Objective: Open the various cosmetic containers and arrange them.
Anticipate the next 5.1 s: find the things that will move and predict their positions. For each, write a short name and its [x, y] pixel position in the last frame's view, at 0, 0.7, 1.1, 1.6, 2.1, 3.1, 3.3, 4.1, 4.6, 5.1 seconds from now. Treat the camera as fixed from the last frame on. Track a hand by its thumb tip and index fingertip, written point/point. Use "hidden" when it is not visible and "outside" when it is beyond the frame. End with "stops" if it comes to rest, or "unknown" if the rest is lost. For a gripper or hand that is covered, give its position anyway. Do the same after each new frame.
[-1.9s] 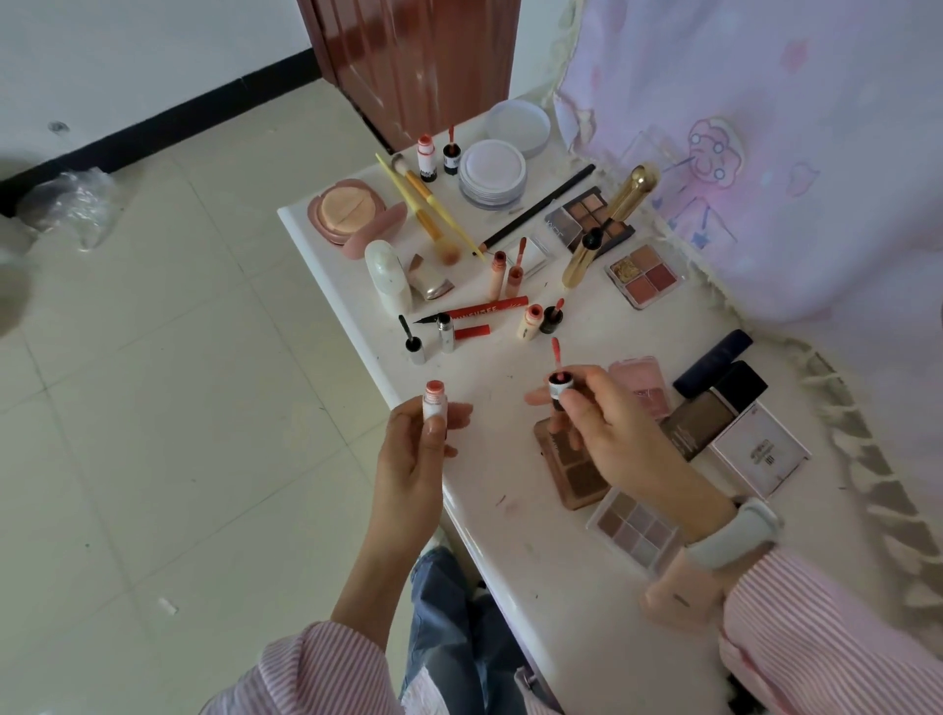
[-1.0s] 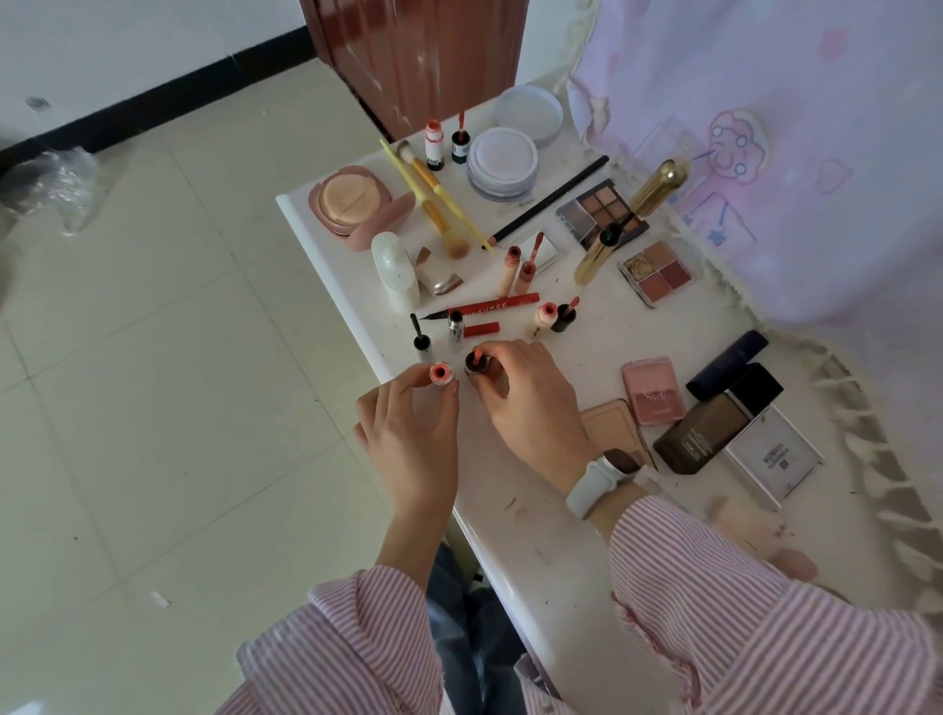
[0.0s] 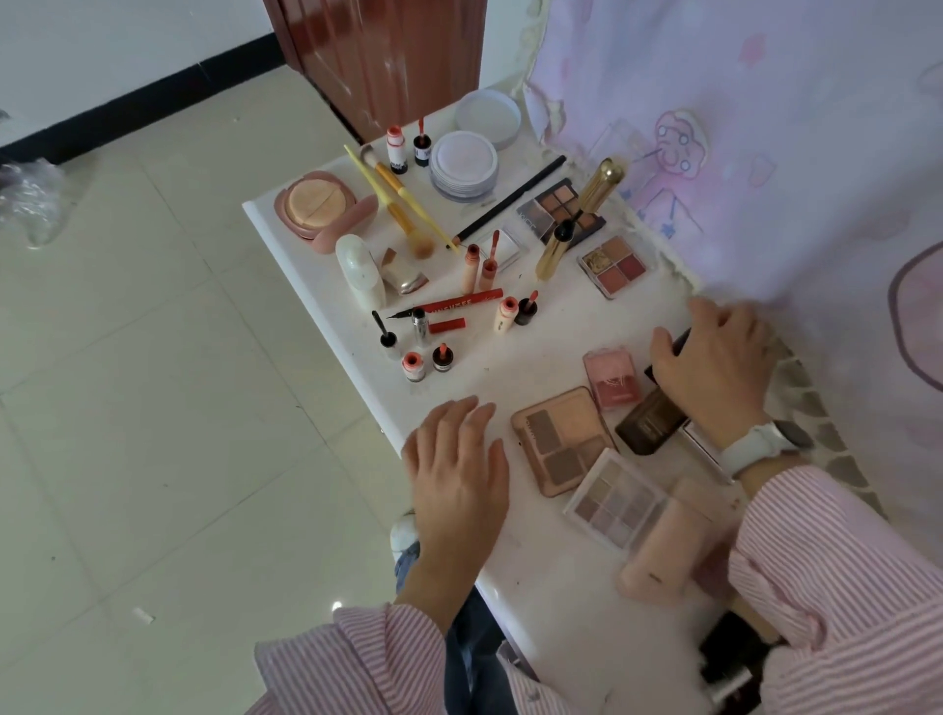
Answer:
small navy-purple bottle: [656, 369] [697, 320] [652, 486] outside outside [427, 407] stops
navy bottle cap: [696, 319] [694, 301] [709, 444] outside outside [468, 377] stops
pink blush compact: [611, 377] [611, 377] [611, 377] [611, 377] [611, 377] [611, 377] [611, 377] [611, 375] [587, 435] [572, 456]
left hand: [492, 436]/[484, 403] [497, 453]/[493, 420] [591, 468]/[581, 419] outside outside [439, 412]/[422, 392] [444, 410]/[426, 387] [490, 485]/[435, 443] [537, 424]/[570, 426] [551, 426]/[564, 428]
right hand: [665, 333]/[702, 305] [681, 325]/[690, 279] [669, 417]/[686, 405] outside outside [473, 395]/[470, 363] [474, 399]/[464, 370] [605, 399]/[581, 336] [570, 469]/[560, 405] [591, 478]/[552, 437]

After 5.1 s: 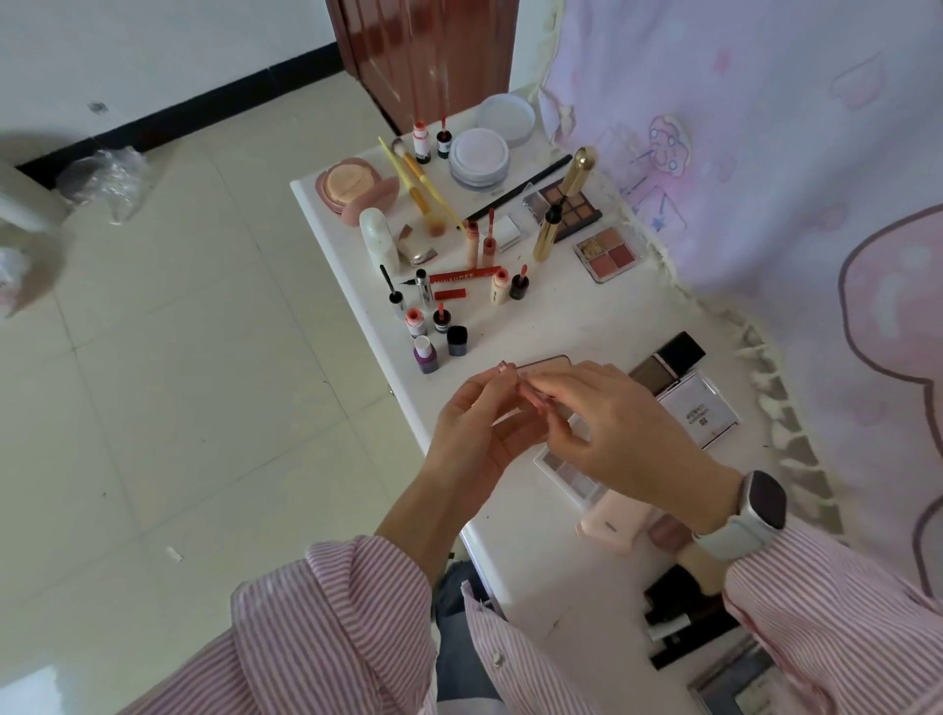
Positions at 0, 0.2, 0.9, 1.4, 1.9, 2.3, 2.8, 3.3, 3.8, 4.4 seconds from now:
pink blush compact: [530, 392] [542, 392] [555, 307] [548, 311] stops
clear white nine-pan palette: [567, 472] [567, 472] [567, 472] [567, 472] [565, 457] [563, 426] [475, 426] [471, 444] [437, 454] [442, 419]
left hand: [518, 370]/[532, 377] [525, 369]/[546, 376] [499, 359]/[509, 351] [482, 434]/[476, 403] [483, 433]/[474, 405] [477, 412]/[480, 401] [468, 393]/[489, 391] [479, 433]/[465, 419] [401, 420]/[427, 407] [426, 426]/[424, 407]
right hand: [543, 410]/[519, 381] [567, 371]/[546, 353] [621, 261]/[611, 283] [609, 282]/[627, 256] [551, 499]/[577, 412] [528, 464]/[560, 379] [489, 453]/[492, 409] [470, 457]/[462, 429] [506, 409]/[500, 410] [528, 374]/[523, 355]

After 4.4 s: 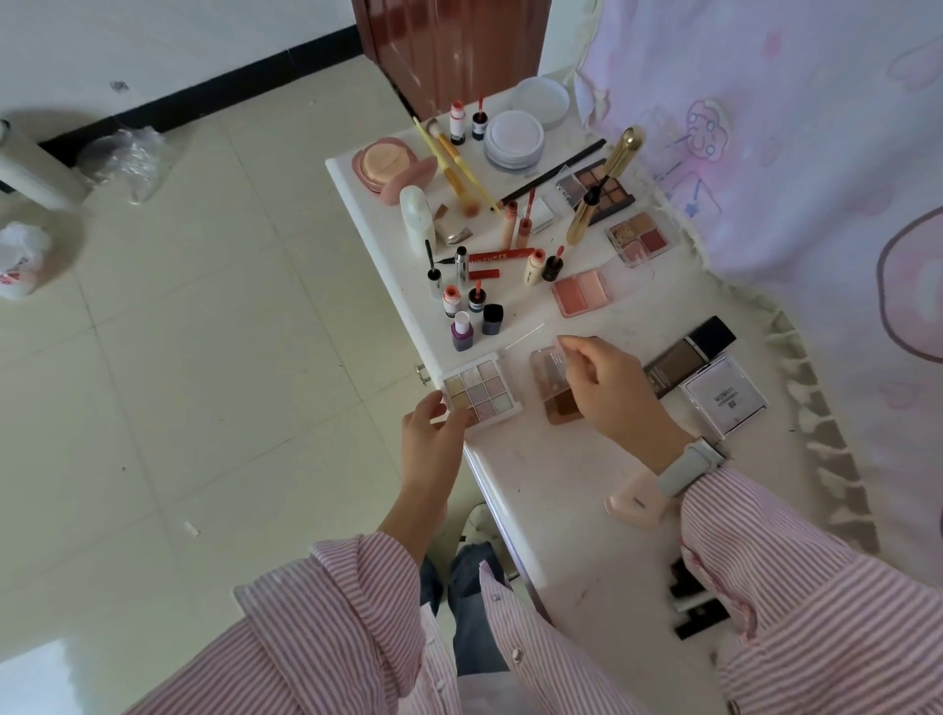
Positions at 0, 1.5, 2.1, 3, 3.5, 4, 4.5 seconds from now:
brown contour palette: [561, 382] [532, 431] [509, 390] [495, 451] [496, 509] [511, 466] [524, 460]
left hand: [461, 401]/[458, 383] [492, 380]/[556, 407] [514, 385]/[501, 358] [470, 390]/[550, 448] [461, 456]/[500, 488] [504, 473]/[496, 453] [490, 472]/[466, 443]
right hand: [565, 352]/[558, 335] [517, 491]/[532, 364] [511, 427]/[500, 403] [519, 491]/[493, 435] [599, 444]/[574, 450] [607, 410]/[587, 415] [691, 389]/[664, 333]

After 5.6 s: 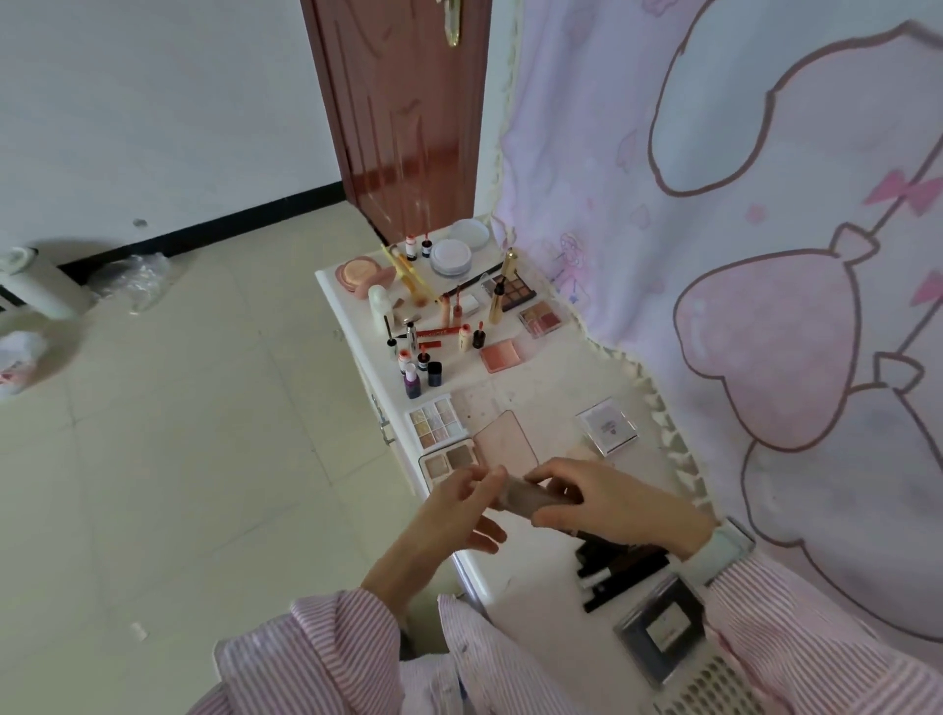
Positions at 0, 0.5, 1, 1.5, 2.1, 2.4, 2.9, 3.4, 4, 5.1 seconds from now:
glass foundation bottle: [523, 498] [508, 503] [516, 465] [508, 407] [532, 355] [536, 361] stops
black square foundation cap: hidden [557, 466] [539, 437] [606, 378] [601, 386] [571, 366] [560, 364] stops
silver mirrored compact: [607, 427] [607, 427] [607, 427] [607, 427] [607, 427] [607, 427] [607, 427] [611, 400] [540, 451] [586, 493]
left hand: [506, 465]/[510, 475] [494, 487]/[499, 508] [553, 460]/[541, 451] [525, 399]/[521, 379] [544, 367]/[540, 357] [545, 374]/[541, 346] [541, 375]/[529, 331] [515, 377]/[506, 350] [525, 430]/[555, 445] [576, 451]/[599, 479]
right hand: [522, 513]/[516, 475] [549, 447]/[543, 437] [536, 422]/[530, 414] [613, 376]/[603, 366] [600, 385]/[603, 375] [570, 372]/[582, 356] [573, 381]/[587, 355] [591, 405]/[623, 367] [570, 465]/[559, 445] [608, 486]/[593, 457]

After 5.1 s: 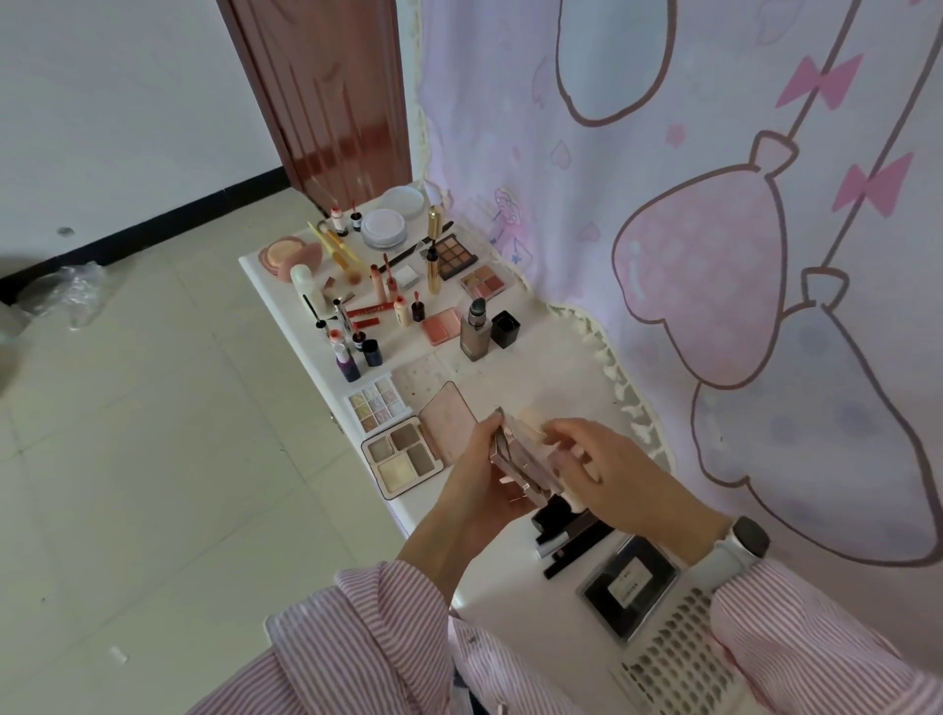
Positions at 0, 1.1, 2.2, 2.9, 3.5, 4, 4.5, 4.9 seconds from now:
silver mirrored compact: [523, 458] [578, 399] [526, 365] [518, 373] stops
flat peach cosmetic bottle: hidden hidden hidden [505, 458] [503, 455] [500, 522] [475, 510] [465, 507]
peach bottle cap: hidden hidden hidden hidden [547, 440] [534, 492] [524, 475] [513, 458]
left hand: [511, 415]/[539, 442] [570, 428]/[570, 402] [561, 429]/[538, 387] [480, 534]/[483, 518] [470, 542]/[470, 500] [519, 524]/[506, 502] [499, 513]/[486, 484] [470, 532]/[451, 490]
right hand: [546, 448]/[532, 420] [607, 358]/[604, 373] [560, 326]/[565, 321] [537, 449]/[503, 416] [537, 456]/[529, 437] [522, 492]/[520, 486] [524, 473]/[523, 478] [516, 454]/[515, 443]

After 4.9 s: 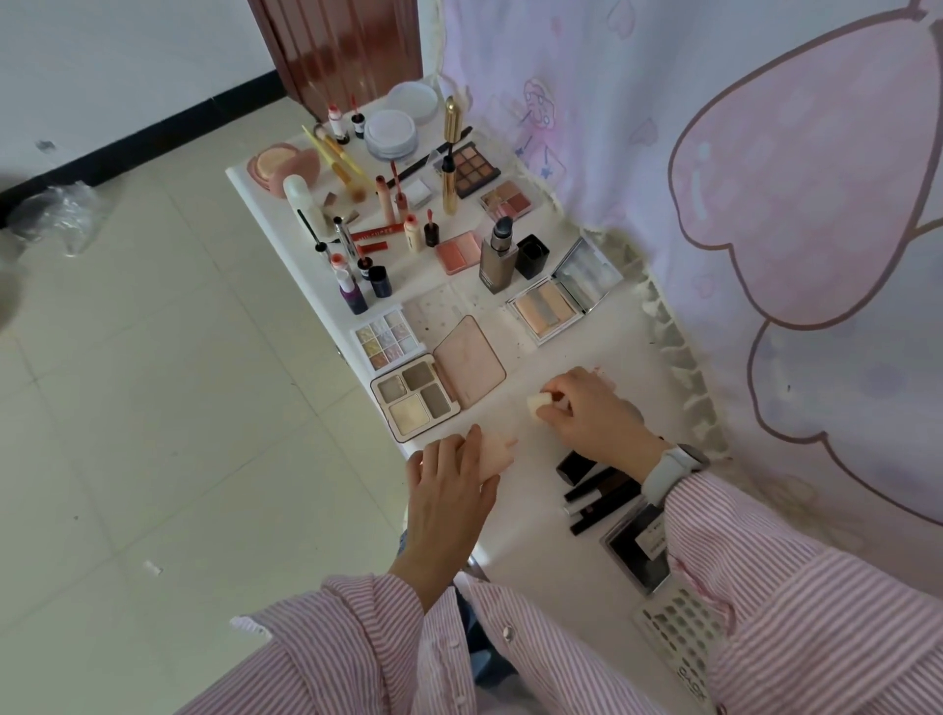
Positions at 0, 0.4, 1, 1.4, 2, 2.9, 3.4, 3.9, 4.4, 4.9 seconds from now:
flat peach cosmetic bottle: [486, 456] [486, 445] [481, 446] [482, 444] [459, 449] stops
pink lip gloss tube: [593, 398] [588, 402] [581, 409] [577, 403] [571, 405] [540, 454] [551, 446] [549, 433] [559, 438] [526, 443]
left hand: [489, 478]/[469, 434] [491, 478]/[472, 431] [480, 465]/[467, 430] [483, 466]/[466, 432] [538, 457]/[513, 408] [558, 462]/[517, 473] [535, 430]/[528, 441] [558, 461]/[537, 413] [538, 414]/[531, 426] [503, 434]/[507, 438]
right hand: [541, 398]/[540, 385] [524, 382]/[522, 379] [592, 384]/[571, 364] [577, 406]/[565, 377] [567, 402]/[574, 395] [550, 424]/[544, 437] [567, 423]/[550, 437] [576, 405]/[559, 422] [578, 408]/[561, 425] [543, 413]/[535, 425]

